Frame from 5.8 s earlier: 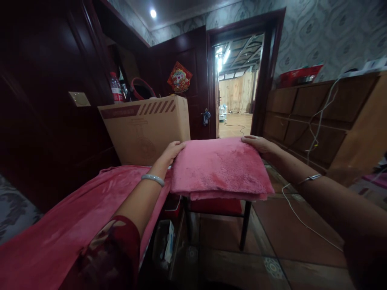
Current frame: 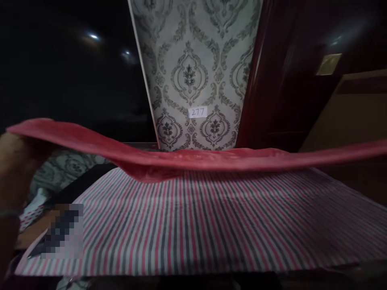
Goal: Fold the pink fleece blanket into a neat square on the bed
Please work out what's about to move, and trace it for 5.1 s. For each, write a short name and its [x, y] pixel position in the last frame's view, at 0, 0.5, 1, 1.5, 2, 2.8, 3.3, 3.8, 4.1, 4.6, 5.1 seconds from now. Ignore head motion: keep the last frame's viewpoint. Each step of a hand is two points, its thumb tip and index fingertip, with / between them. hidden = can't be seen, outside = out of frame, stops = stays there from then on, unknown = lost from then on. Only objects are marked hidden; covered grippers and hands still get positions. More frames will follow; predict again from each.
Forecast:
coral pink fleece blanket: hidden hidden [220, 206] [217, 189] [218, 185] [223, 191] [223, 190] [222, 192] [222, 191] [215, 191] [210, 194]

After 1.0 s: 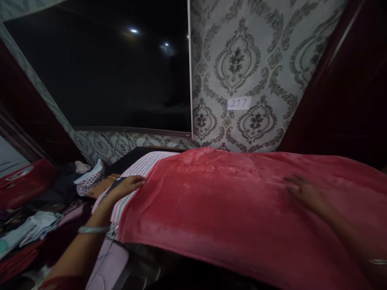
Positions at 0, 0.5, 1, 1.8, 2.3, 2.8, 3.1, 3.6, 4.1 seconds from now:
coral pink fleece blanket: [254, 205] [247, 184] [252, 178] [254, 187] [253, 186] [249, 187] [249, 186] [242, 186] [238, 189]
left hand: [151, 174]/[148, 172] [179, 154]/[177, 153] [201, 172]/[199, 174] [176, 150]/[174, 151] [169, 144]/[168, 142] [170, 147]/[167, 147] [166, 146]/[164, 147] [166, 152]/[163, 154] [158, 164]/[155, 165]
right hand: [277, 183]/[271, 180] [222, 175]/[217, 172] [223, 175]/[217, 171] [223, 175]/[218, 172] [223, 175]/[218, 172] stops

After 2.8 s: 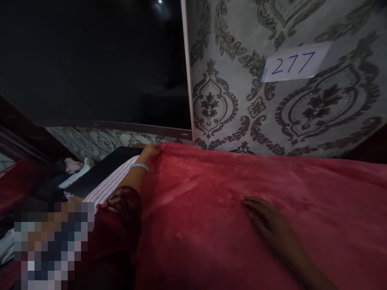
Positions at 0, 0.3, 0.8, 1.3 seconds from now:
coral pink fleece blanket: [290, 222] [291, 220] [278, 219] [273, 228]
left hand: [161, 149]/[157, 149] [155, 148]/[154, 149] [155, 157]/[152, 160] [141, 181]/[137, 181]

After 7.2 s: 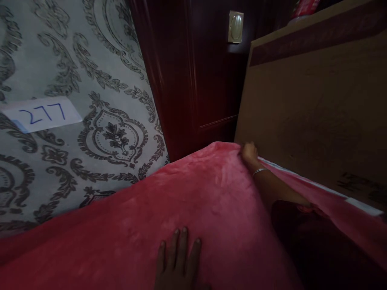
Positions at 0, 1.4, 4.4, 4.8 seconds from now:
coral pink fleece blanket: hidden hidden [193, 257] outside
left hand: [197, 277]/[196, 240] [200, 268]/[198, 234] unknown

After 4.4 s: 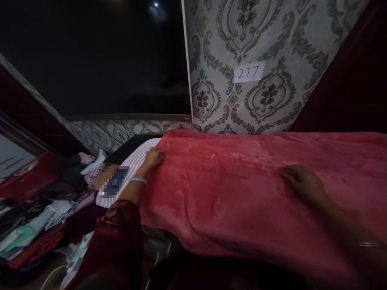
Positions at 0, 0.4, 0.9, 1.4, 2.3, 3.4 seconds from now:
coral pink fleece blanket: [275, 189] [262, 190] [253, 190] [252, 180] [258, 181] [279, 201]
left hand: [161, 156]/[163, 155] [177, 158]/[178, 157] [178, 153]/[178, 156] [174, 148]/[173, 151] [179, 155]/[177, 160] [147, 151]/[148, 149]
right hand: [284, 172]/[280, 171] [259, 168]/[258, 166] [263, 165]/[260, 168] [269, 160]/[267, 164] [258, 173]/[260, 172] [285, 169]/[287, 169]

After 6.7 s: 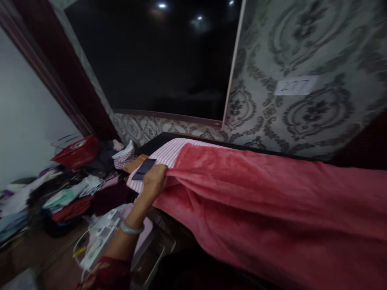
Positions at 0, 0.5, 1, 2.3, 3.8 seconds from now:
coral pink fleece blanket: [290, 209] [331, 177] [318, 191] [320, 202] [327, 208]
left hand: [165, 176]/[167, 172] [152, 101]/[145, 93] [191, 121]/[188, 116] [190, 168]/[184, 163] [169, 178]/[170, 173]

